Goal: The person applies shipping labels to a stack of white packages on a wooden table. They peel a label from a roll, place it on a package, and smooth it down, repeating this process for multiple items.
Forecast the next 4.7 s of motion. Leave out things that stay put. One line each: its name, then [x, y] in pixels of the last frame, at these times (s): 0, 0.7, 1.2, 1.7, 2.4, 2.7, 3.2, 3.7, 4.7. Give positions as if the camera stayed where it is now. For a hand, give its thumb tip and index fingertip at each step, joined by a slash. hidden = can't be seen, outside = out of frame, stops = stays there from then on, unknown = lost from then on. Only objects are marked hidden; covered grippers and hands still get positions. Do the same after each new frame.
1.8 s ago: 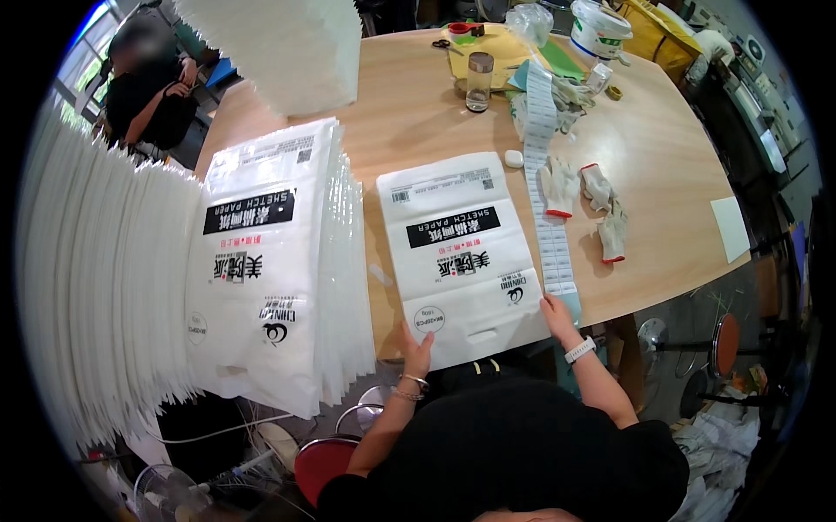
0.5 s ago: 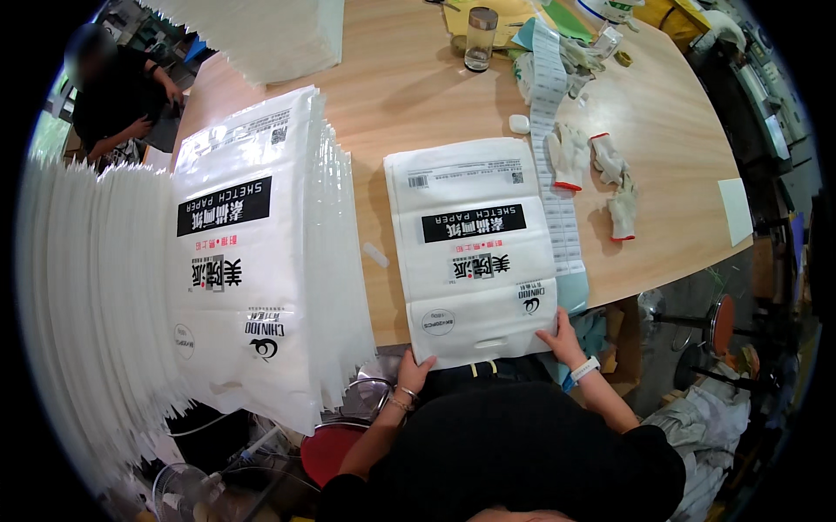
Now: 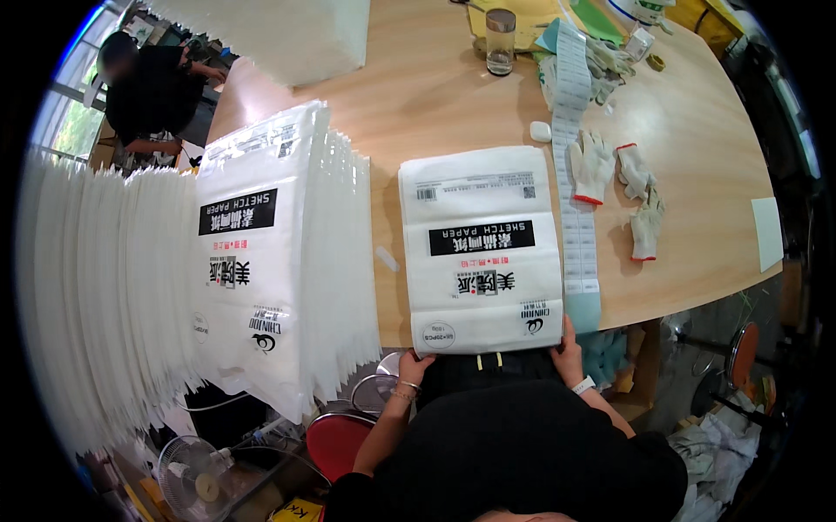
long strip of white labels: [573, 209] [573, 209] [573, 209] [573, 209] [585, 170] [594, 172] [612, 162] [589, 156] [566, 181]
piece of blue backing paper: hidden hidden hidden hidden [591, 330] [594, 331] [668, 383] [671, 364] hidden
left hand: [434, 358]/[429, 349] [455, 201]/[439, 177] [405, 168]/[388, 152] [448, 217]/[447, 204] [597, 310]/[597, 301] [607, 301]/[602, 296] [593, 280]/[591, 276] [586, 303]/[588, 298] [575, 268]/[565, 274]
right hand: [550, 347]/[568, 316] [478, 208]/[476, 178] [484, 179]/[486, 149] [607, 260]/[613, 262] [612, 313]/[610, 311] [614, 305]/[609, 303] [749, 383]/[749, 383] [661, 288]/[652, 291] [608, 289]/[609, 283]

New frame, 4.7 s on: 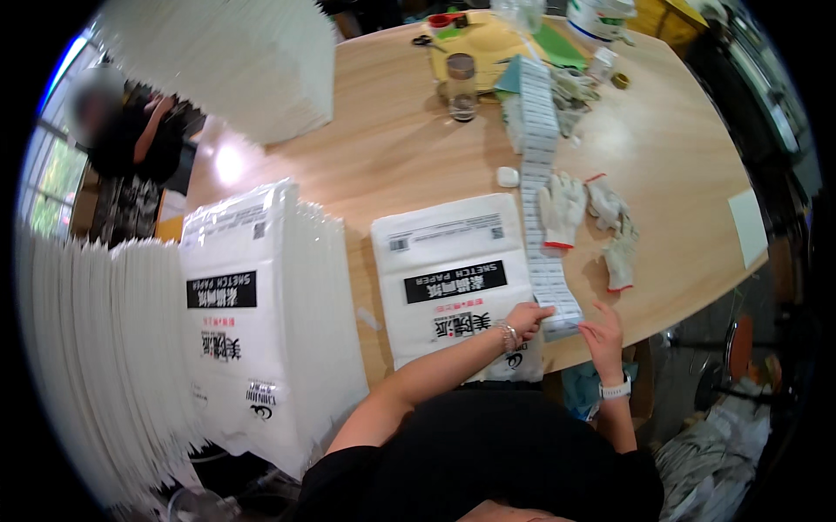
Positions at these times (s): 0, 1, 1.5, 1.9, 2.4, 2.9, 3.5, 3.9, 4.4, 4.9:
long strip of white labels: [536, 224] [527, 203] [527, 203] [527, 203] [527, 203] [527, 203] [527, 203] [538, 226] [535, 215] [532, 212]
small white label: [567, 326] [407, 247] [406, 248] [405, 247] [403, 248] [404, 247] hidden hidden hidden hidden
left hand: [553, 307]/[542, 314] [405, 272]/[398, 262] [406, 273]/[401, 257] [405, 272]/[402, 256] [409, 272]/[401, 251] [394, 271]/[379, 253] [432, 333]/[433, 313] [463, 345]/[463, 323] [553, 316]/[547, 320] [556, 316]/[553, 319]
right hand: [586, 326]/[586, 320] [414, 245]/[416, 243] [412, 244]/[415, 241] [412, 244]/[415, 242] [406, 252]/[412, 240] [435, 221]/[441, 214] [466, 375]/[462, 366] [562, 339]/[571, 340] [569, 333]/[572, 320] [571, 324]/[576, 319]

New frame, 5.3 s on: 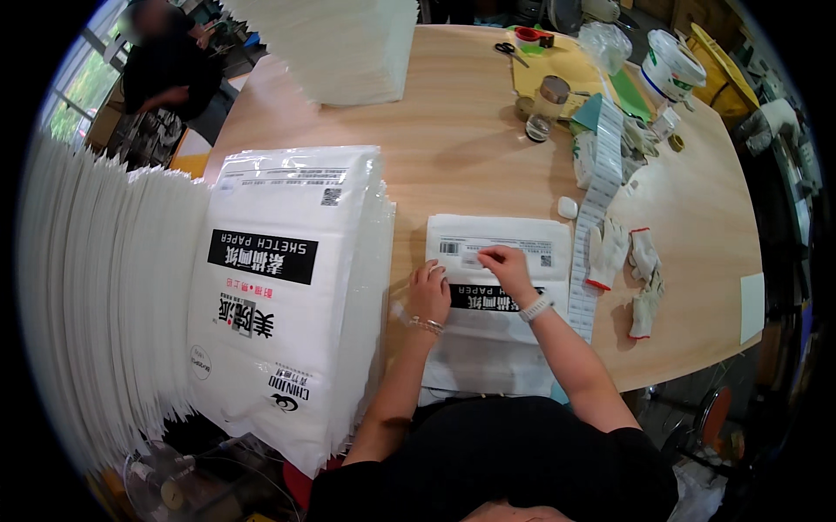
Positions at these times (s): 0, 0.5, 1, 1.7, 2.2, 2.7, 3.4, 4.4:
small white label: [472, 257] [453, 250] [454, 253] [453, 246] hidden hidden hidden hidden
small white label: hidden hidden hidden hidden hidden hidden [596, 350] [458, 250]
left hand: [445, 280]/[443, 270] [445, 278]/[447, 270] [450, 282]/[452, 271] [438, 278]/[438, 267] [408, 300]/[407, 289] [463, 343]/[464, 329] [582, 337]/[573, 341] [455, 286]/[453, 274]
right hand: [481, 257]/[481, 254] [460, 247]/[462, 245] [460, 247]/[462, 245] [494, 228]/[501, 225] [499, 303]/[498, 304] [591, 364]/[593, 370] [606, 357]/[606, 350] [467, 246]/[468, 243]

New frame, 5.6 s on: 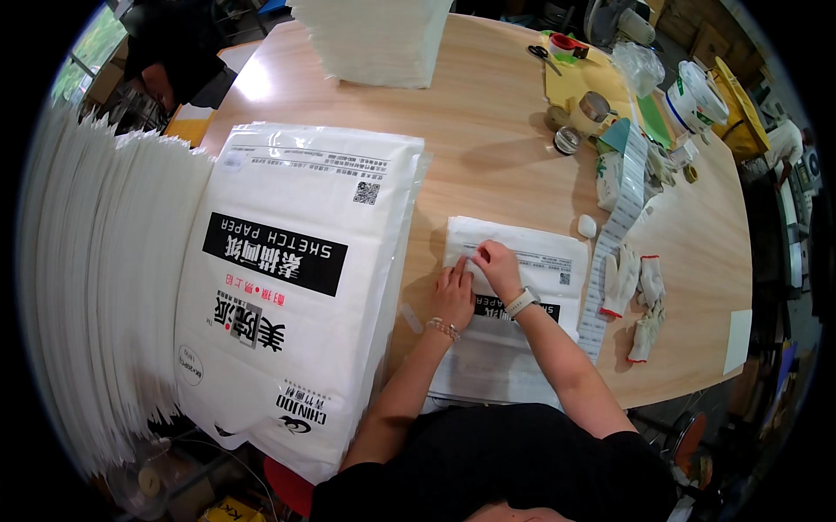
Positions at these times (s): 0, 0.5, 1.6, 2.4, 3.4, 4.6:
long strip of white labels: [607, 247] [607, 247] [607, 247] [601, 266] [609, 269] [613, 253]
small white label: hidden hidden hidden hidden [605, 378] [470, 255]
left hand: [467, 290]/[468, 278] [460, 289]/[458, 274] [523, 373]/[527, 366] [576, 371]/[568, 372] [586, 365]/[578, 368] [460, 283]/[462, 276]
right hand: [473, 258]/[479, 249] [511, 245]/[518, 237] [584, 383]/[587, 389] [609, 322]/[616, 306] [600, 388]/[605, 384] [479, 252]/[481, 250]

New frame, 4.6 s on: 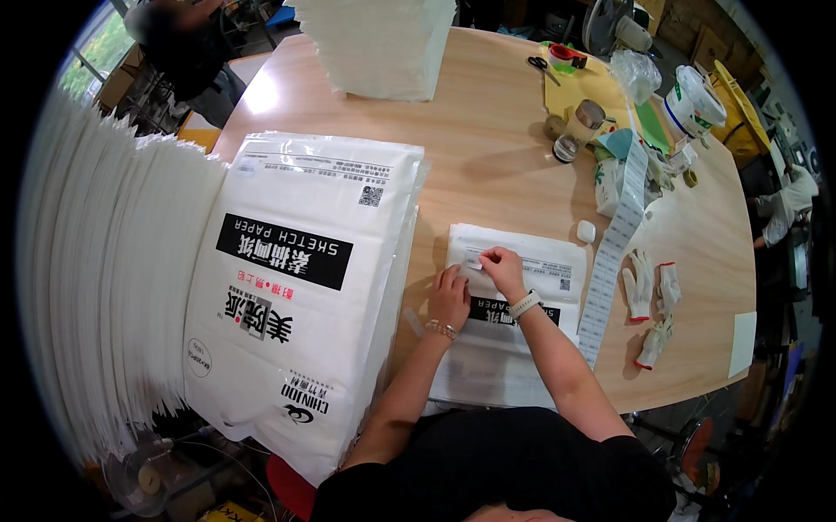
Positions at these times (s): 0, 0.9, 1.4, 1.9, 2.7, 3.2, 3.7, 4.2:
long strip of white labels: [611, 248] [611, 248] [611, 248] [611, 248] [607, 269] [617, 253] stops
small white label: hidden hidden hidden hidden [600, 374] [556, 305] [473, 262] [471, 258]
left hand: [463, 288]/[465, 281] [464, 289]/[467, 275] [444, 303]/[445, 289] [479, 336]/[482, 327] [589, 360]/[576, 366] [555, 350]/[553, 339] [463, 289]/[464, 280] [464, 290]/[465, 282]
right hand: [481, 258]/[483, 257] [503, 252]/[514, 238] [520, 254]/[524, 251] [565, 385]/[564, 380] [607, 381]/[607, 375] [565, 309]/[565, 304] [480, 259]/[480, 257] [479, 259]/[480, 256]

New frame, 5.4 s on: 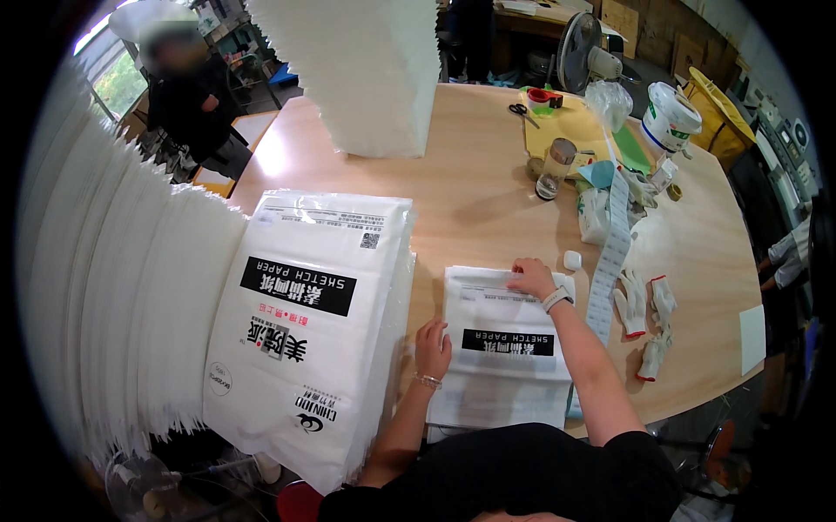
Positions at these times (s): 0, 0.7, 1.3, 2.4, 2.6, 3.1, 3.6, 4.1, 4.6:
long strip of white labels: [606, 271] [606, 271] [598, 300] [610, 277] [609, 275] [610, 267] stops
small white label: hidden hidden hidden [604, 384] [609, 382] [475, 296] stops
left hand: [446, 337]/[444, 325] [436, 348]/[435, 340] [549, 397]/[550, 393] [587, 373]/[575, 381] [588, 373]/[580, 382] [464, 324]/[463, 314] stops
right hand: [510, 284]/[517, 274] [509, 394]/[510, 394] [596, 387]/[598, 386] [614, 388]/[616, 383] [618, 381]/[620, 378] [484, 296]/[484, 294] [477, 296]/[478, 293] stops

